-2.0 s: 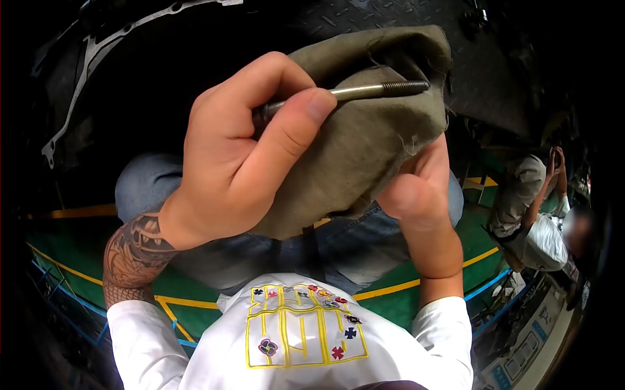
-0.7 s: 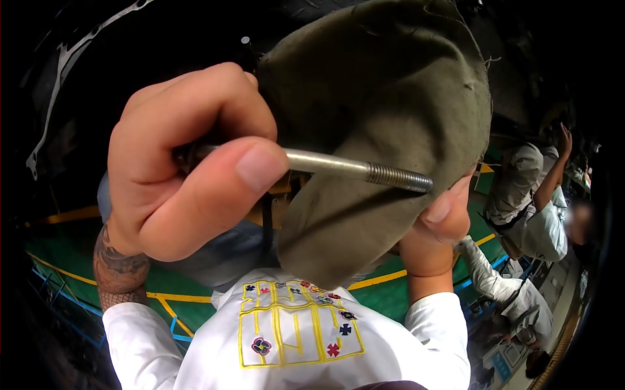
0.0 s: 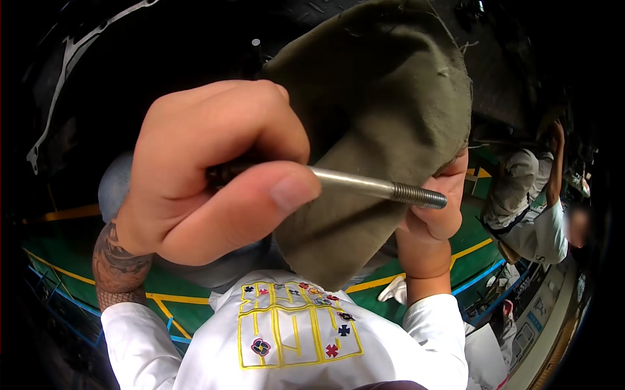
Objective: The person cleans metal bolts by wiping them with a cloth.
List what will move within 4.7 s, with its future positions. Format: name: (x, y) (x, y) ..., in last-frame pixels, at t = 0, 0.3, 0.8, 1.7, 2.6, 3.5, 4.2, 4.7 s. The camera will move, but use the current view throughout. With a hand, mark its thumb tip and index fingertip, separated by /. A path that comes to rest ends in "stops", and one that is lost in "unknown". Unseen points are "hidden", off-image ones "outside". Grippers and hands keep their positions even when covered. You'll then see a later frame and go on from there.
long threaded metal bolt: (340, 180) (347, 191) (361, 174) (342, 184) (345, 162) (364, 173) (367, 176) (379, 179)
olive green cloth: (371, 127) (369, 129) (373, 116) (349, 149) (362, 178) (359, 141) (370, 142) (376, 149)
left hand: (311, 189)/(273, 163) (322, 209)/(285, 177) (337, 190)/(297, 158) (311, 191)/(281, 174) (331, 142)/(292, 173) (330, 178)/(291, 169) (343, 187)/(310, 171) (349, 184)/(316, 173)
right hand: (423, 200)/(432, 121) (411, 204)/(423, 139) (422, 205)/(426, 143) (420, 238)/(405, 173) (395, 200)/(403, 154) (359, 203)/(405, 143) (367, 205)/(417, 162) (370, 200)/(414, 163)

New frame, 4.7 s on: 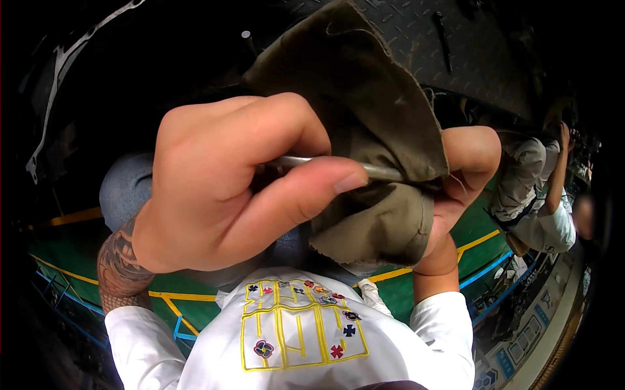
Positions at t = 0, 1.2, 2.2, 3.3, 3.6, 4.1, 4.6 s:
long threaded metal bolt: (371, 172) (352, 179) (341, 167) (319, 166) (313, 162) (331, 154) (333, 152)
olive green cloth: (366, 136) (365, 152) (367, 147) (360, 153) (357, 143) (357, 140) (347, 133)
left hand: (333, 179)/(296, 167) (316, 185)/(324, 164) (312, 197)/(313, 139) (309, 210)/(287, 138) (318, 195)/(302, 133) (316, 172)/(307, 133) (315, 169)/(299, 138)
right hand: (360, 197)/(413, 152) (375, 231)/(424, 153) (428, 238)/(422, 151) (365, 197)/(389, 148) (358, 179)/(380, 140) (428, 207)/(402, 125) (361, 213)/(406, 138)

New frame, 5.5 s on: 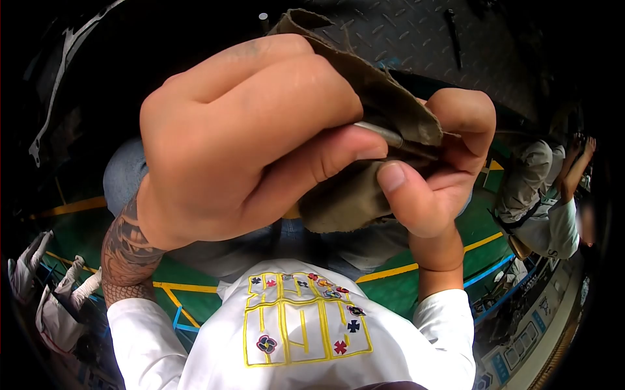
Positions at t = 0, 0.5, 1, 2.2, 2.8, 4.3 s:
long threaded metal bolt: (371, 129) (372, 145) (373, 128) (316, 136) hidden (335, 137)
olive green cloth: (381, 117) (385, 125) (384, 117) (323, 190) (313, 185) (331, 177)
left hand: (353, 142)/(343, 108) (342, 152)/(337, 104) (347, 139)/(348, 103) (301, 157)/(298, 121) (298, 161)/(281, 126) (317, 159)/(298, 125)
right hand: (384, 190)/(428, 118) (381, 192)/(421, 127) (429, 176)/(419, 113) (388, 154)/(375, 125) (358, 153)/(362, 123) (383, 147)/(379, 118)

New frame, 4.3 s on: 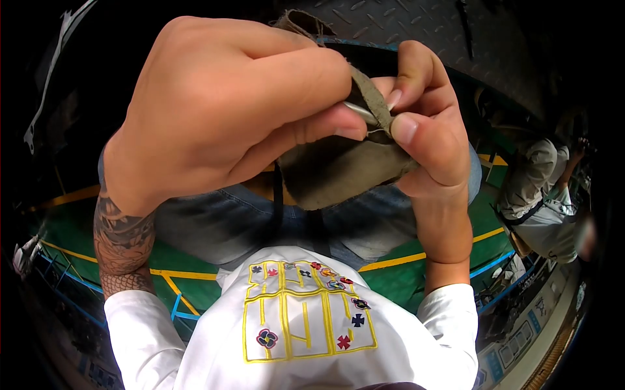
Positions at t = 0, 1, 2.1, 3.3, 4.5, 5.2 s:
long threaded metal bolt: (355, 109) (372, 126) (367, 125) (351, 122) hidden hidden
olive green cloth: (347, 156) (343, 169) (340, 169) (361, 150) (365, 125) (352, 146)
left hand: (334, 134)/(313, 94) (342, 153)/(346, 102) (340, 142)/(344, 102) (331, 147)/(339, 101) (311, 145)/(341, 89) (308, 143)/(330, 94)
right hand: (406, 126)/(400, 95) (407, 129)/(393, 99) (413, 129)/(394, 99) (431, 92)/(388, 64) (423, 66)/(378, 42) (415, 86)/(358, 46)

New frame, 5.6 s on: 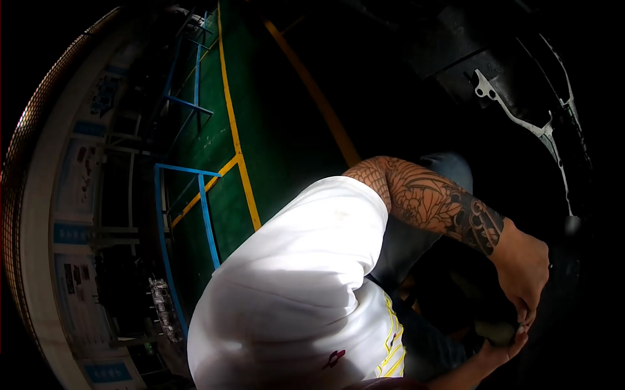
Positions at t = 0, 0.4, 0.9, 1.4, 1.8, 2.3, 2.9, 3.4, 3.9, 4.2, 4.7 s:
long threaded metal bolt: hidden (520, 324) (528, 318) (530, 316) (527, 322) (529, 327) (528, 324) (526, 320) (528, 318) (526, 320) (526, 314)
olive green cloth: (493, 324) (495, 321) (499, 325) (498, 327) (500, 327) (501, 326) (500, 324) (501, 323) (503, 322) (506, 325) (508, 325)
left hand: (520, 314)/(526, 313) (514, 310)/(522, 302) (528, 320)/(532, 307) (530, 328)/(534, 311) (527, 327)/(533, 314) (528, 331)/(536, 319) (527, 327)/(532, 309) (527, 314)/(532, 305) (526, 317)/(532, 301) (518, 312)/(530, 305) (518, 311)/(532, 307)
right hand: (525, 331)/(527, 306) (520, 334)/(521, 325) (522, 337)/(525, 328) stops

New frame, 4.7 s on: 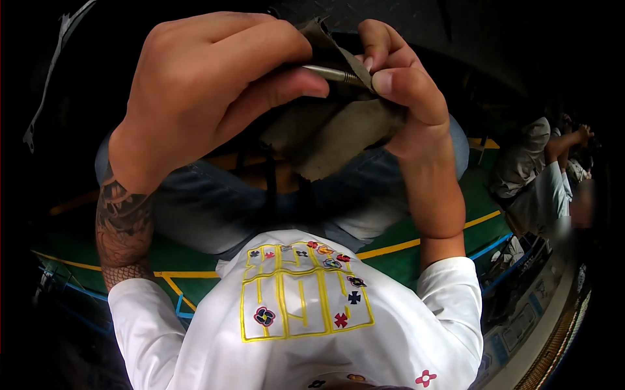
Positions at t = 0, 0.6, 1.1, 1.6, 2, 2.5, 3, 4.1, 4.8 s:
long threaded metal bolt: (316, 70) (315, 75) (315, 68) (314, 78) (317, 77) (314, 73) (309, 64) (309, 72) (312, 41)
olive green cloth: (332, 114) (333, 114) (333, 106) (330, 112) (331, 111) (334, 107) (333, 100) (330, 103) (331, 79)
left hand: (298, 92)/(299, 54) (314, 84)/(311, 53) (304, 82)/(297, 47) (291, 96)/(292, 64) (296, 90)/(298, 60) (283, 84)/(288, 59) (288, 77)/(289, 50) (290, 81)/(285, 58) (299, 47)/(299, 35)
right hand: (392, 78)/(375, 62) (389, 77)/(375, 60) (388, 74)/(374, 58) (376, 79)/(364, 61) (379, 76)/(368, 61) (383, 72)/(370, 57) (384, 68)/(370, 54) (376, 69)/(366, 58) (409, 80)/(358, 22)

